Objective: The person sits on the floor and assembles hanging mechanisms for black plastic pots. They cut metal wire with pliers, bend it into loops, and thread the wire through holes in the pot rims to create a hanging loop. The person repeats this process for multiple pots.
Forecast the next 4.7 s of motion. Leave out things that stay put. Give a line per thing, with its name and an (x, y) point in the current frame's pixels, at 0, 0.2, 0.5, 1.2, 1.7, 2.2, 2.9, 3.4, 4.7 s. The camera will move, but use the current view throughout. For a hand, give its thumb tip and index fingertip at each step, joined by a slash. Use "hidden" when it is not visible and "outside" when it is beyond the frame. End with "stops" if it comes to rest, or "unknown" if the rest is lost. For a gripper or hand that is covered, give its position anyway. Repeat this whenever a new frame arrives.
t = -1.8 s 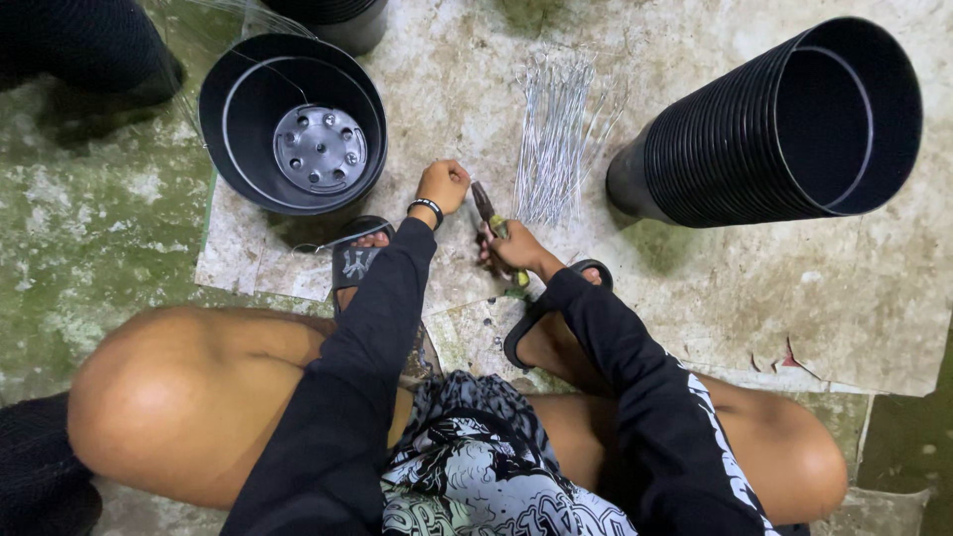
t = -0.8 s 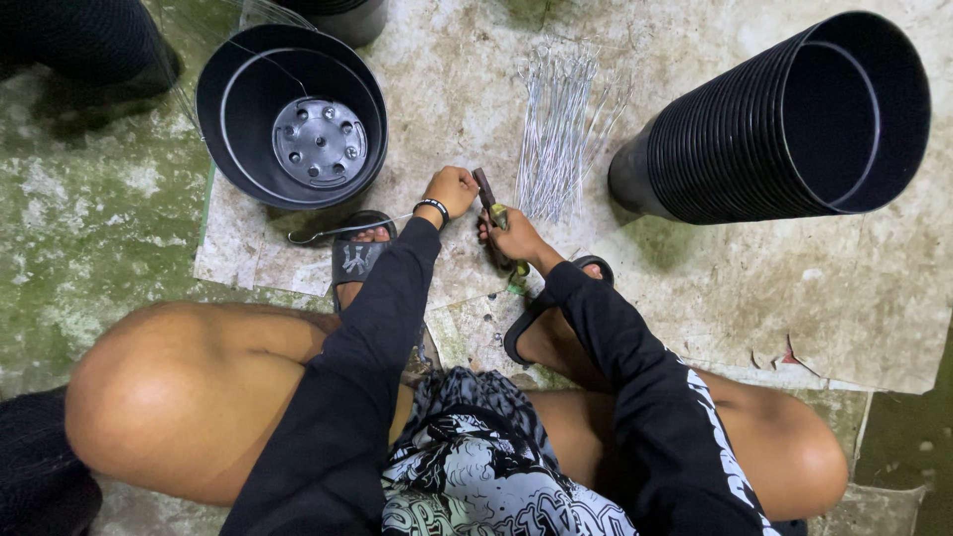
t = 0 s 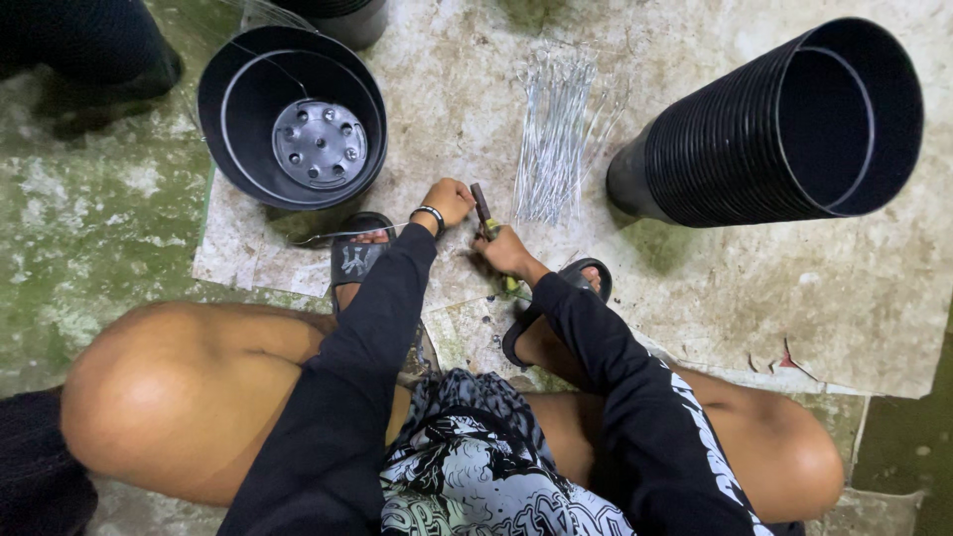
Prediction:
pliers with yellow-green handles: (491, 235) (492, 238) (492, 240) (479, 262) stops
wire pot hanger with hook: (387, 228) (388, 229) (394, 233) (441, 156) (492, 73) (423, 70) (406, 90) (408, 88) (396, 84)
left hand: (477, 201)/(474, 202) (478, 202)/(476, 204) (473, 205)/(471, 205) (554, 127)/(552, 126) (655, 20)/(642, 21) (562, 82)/(551, 84) (536, 104)/(526, 102) (537, 100)/(528, 98) (531, 94)/(523, 96)
right hand: (467, 240)/(478, 246) (472, 241)/(479, 245) (475, 236)/(492, 232) (470, 273)/(489, 247) outside/(654, 13) (573, 96)/(578, 102) (561, 111)/(569, 117) (553, 124)/(557, 103) (541, 106)/(559, 106)

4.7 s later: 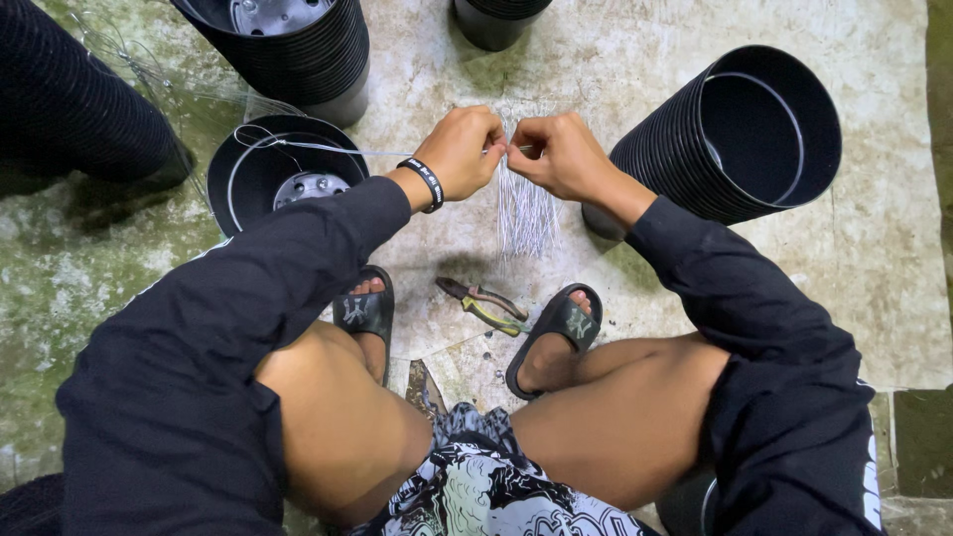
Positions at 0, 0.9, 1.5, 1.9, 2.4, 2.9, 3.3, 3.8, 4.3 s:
wire pot hanger with hook: (380, 152) hidden hidden (477, 175) (499, 153) (516, 165) (508, 165) (508, 169) (536, 178)
left hand: (500, 145)/(494, 148) (467, 103)/(472, 114) (434, 166)/(432, 164) (476, 172)/(475, 170) (501, 138)/(501, 127) (502, 138)/(511, 124) (506, 158)/(507, 151) (496, 152)/(501, 149) (541, 167)/(541, 163)
right hand: (511, 153)/(527, 152) (477, 113)/(488, 113) (541, 188)/(555, 164) (484, 200)/(480, 201) (504, 174)/(491, 174) (515, 180)/(511, 190) (509, 183)/(503, 191) (517, 180)/(510, 189) (546, 200)/(543, 205)

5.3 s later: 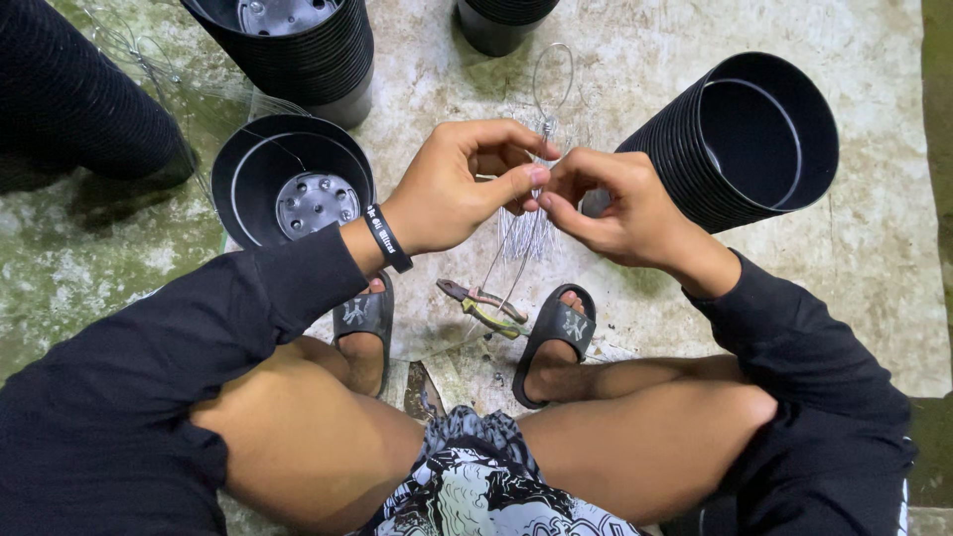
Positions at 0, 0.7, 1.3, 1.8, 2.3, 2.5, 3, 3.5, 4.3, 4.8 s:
wire pot hanger with hook: (536, 186) (537, 181) (499, 164) (486, 146) (483, 145) (466, 136) (468, 136) (470, 139) (463, 134) (461, 137)
left hand: (538, 173)/(552, 153) (534, 170)/(533, 159) (506, 147)/(515, 131) (478, 108)/(484, 92) (473, 100)/(479, 78) (447, 74)/(449, 53) (449, 79)/(450, 60) (449, 85)/(457, 71) stops
right hand: (545, 200)/(553, 193) (546, 179)/(541, 152) (522, 211)/(528, 212) (528, 240)/(531, 234) (515, 228)/(513, 218) (516, 211)/(517, 204) (504, 222)/(516, 220) (508, 239)/(508, 238) (518, 250)/(534, 234) (519, 265)/(511, 212)

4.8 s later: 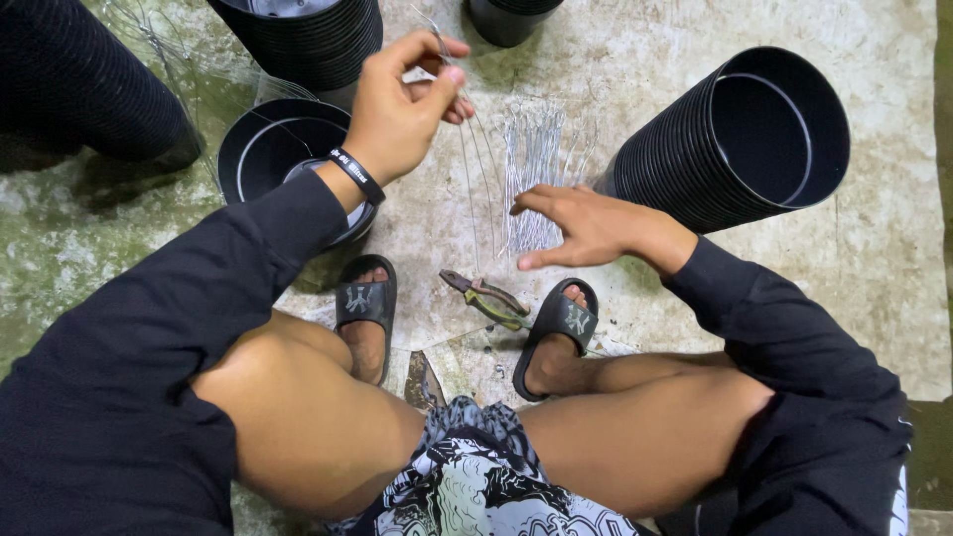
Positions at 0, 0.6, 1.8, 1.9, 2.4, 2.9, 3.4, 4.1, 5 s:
wire pot hanger with hook: (469, 127) (499, 165) (519, 179) (523, 178) (530, 181) (535, 182) (538, 186) (523, 181) (525, 182)
left hand: (458, 74)/(466, 56) (504, 148)/(510, 141) (521, 191)/(521, 172) (525, 196)/(522, 176) (525, 186)/(526, 185) (520, 177)/(534, 187) (518, 194)/(532, 196) (527, 188)/(520, 189) (522, 197)/(511, 198)
right hand: (523, 258)/(516, 204) (532, 180)/(530, 184) (529, 168)/(541, 154) (534, 164)/(542, 149) (544, 170)/(536, 153) (557, 149)/(549, 147) (558, 153)/(547, 158) (538, 153)/(534, 148) (539, 184)/(535, 169)

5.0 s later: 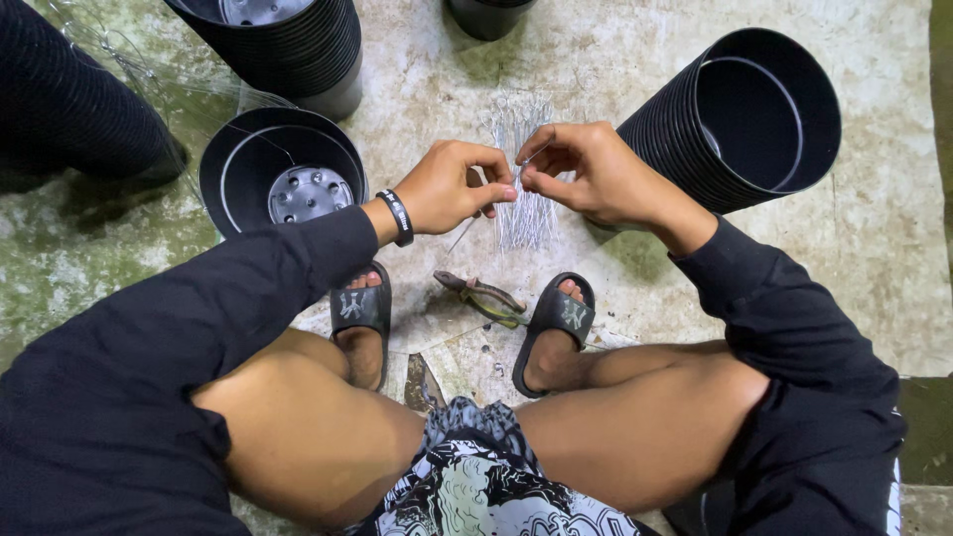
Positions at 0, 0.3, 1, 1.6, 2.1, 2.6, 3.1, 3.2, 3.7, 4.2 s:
wire pot hanger with hook: (514, 179) (513, 175) (508, 182) (511, 179) (512, 177) (518, 175) (522, 174) (522, 174) (521, 156) (457, 106)
left hand: (511, 194)/(501, 195) (513, 189)/(506, 190) (503, 185)/(501, 180) (491, 191)/(489, 183) (506, 185)/(502, 184) (517, 179)/(512, 172) (520, 180)/(513, 180) (520, 179)/(512, 181) (522, 154)/(522, 151) (447, 65)/(451, 70)
right hand: (528, 179)/(523, 165) (524, 173)/(520, 161) (517, 173)/(516, 170) (523, 180)/(537, 190) (522, 166)/(524, 166) (518, 173)/(518, 177) (529, 168)/(530, 164) (529, 168)/(532, 166) (523, 132)/(527, 135) (518, 186)/(514, 187)

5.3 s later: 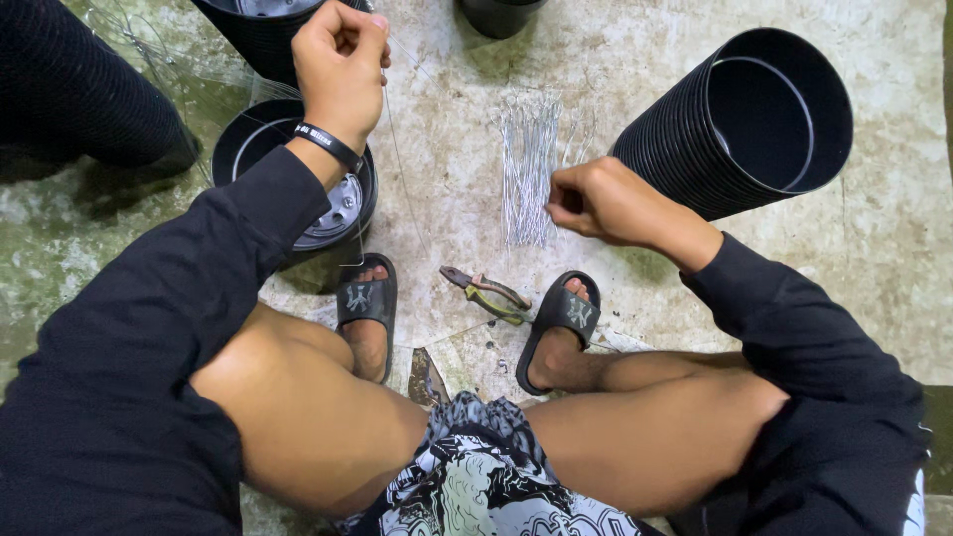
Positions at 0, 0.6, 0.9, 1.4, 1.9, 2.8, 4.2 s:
wire pot hanger with hook: (380, 97) (476, 128) (528, 144) (565, 142) (687, 86) (693, 74) hidden
left hand: (383, 15)/(377, 35) (447, 50)/(454, 51) (530, 121)/(530, 110) (525, 155)/(523, 160) (478, 149)/(471, 180) (475, 150)/(448, 149) (466, 117)/(471, 118)
right hand: (552, 210)/(566, 206) (540, 192)/(541, 166) (541, 126)/(541, 117) (578, 113)/(575, 124) (730, 46)/(719, 63) (752, 26)/(742, 52) (638, 86)/(664, 62)

